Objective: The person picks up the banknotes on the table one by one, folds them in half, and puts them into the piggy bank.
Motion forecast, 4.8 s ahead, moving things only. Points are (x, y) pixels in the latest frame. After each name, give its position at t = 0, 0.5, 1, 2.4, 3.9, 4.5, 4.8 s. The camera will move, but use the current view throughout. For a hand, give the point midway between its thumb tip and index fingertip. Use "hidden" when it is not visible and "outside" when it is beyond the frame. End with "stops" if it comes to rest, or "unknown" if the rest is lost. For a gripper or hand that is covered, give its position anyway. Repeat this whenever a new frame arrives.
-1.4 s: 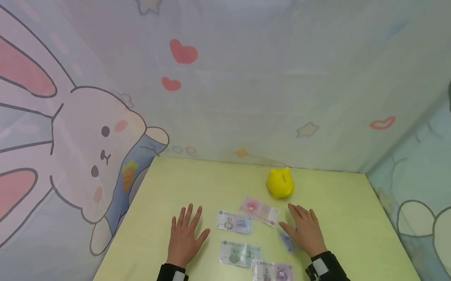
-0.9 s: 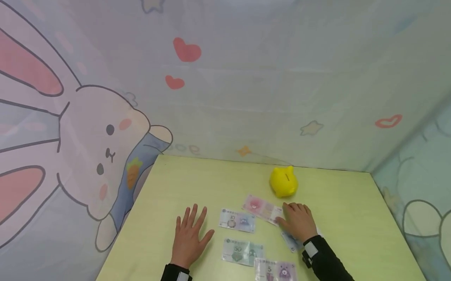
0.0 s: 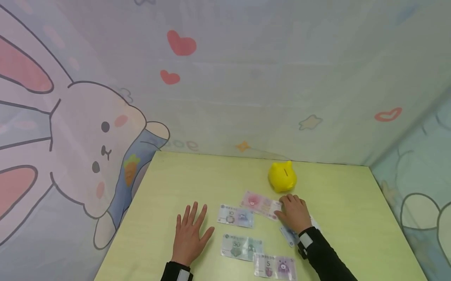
pink banknote: (261, 205) (260, 207) (260, 199) (259, 195) (254, 207) stops

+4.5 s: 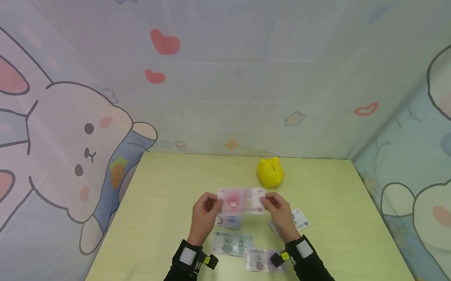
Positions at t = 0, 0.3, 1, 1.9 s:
left hand: (228, 196) (230, 197) (231, 198) (244, 199)

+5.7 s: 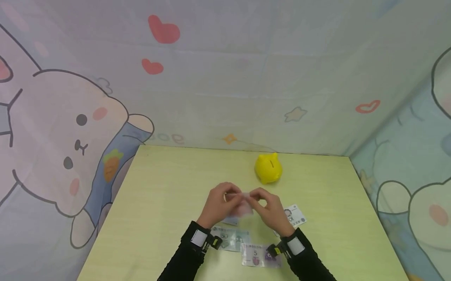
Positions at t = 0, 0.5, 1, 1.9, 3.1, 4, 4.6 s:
pink banknote: (242, 205) (242, 204) (243, 203) (246, 199) (243, 201) (249, 199) (247, 195)
right hand: (251, 193) (254, 192) (257, 190) (261, 188) (257, 191) (257, 189) (255, 188)

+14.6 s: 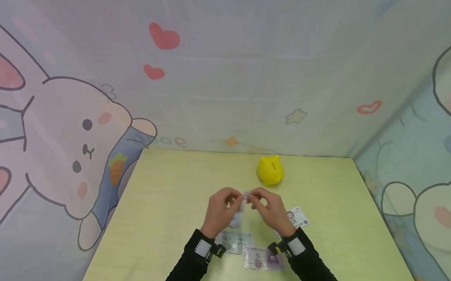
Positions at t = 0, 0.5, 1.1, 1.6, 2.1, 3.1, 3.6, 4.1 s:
pink banknote: (245, 200) (245, 197) (246, 196) (247, 198) (255, 197) (281, 172) (281, 162) (276, 163)
left hand: (247, 193) (247, 195) (246, 198) (247, 198) (254, 196) (267, 166) stops
right hand: (252, 192) (253, 191) (255, 189) (257, 190) (261, 193) (286, 168) (286, 159) (282, 158)

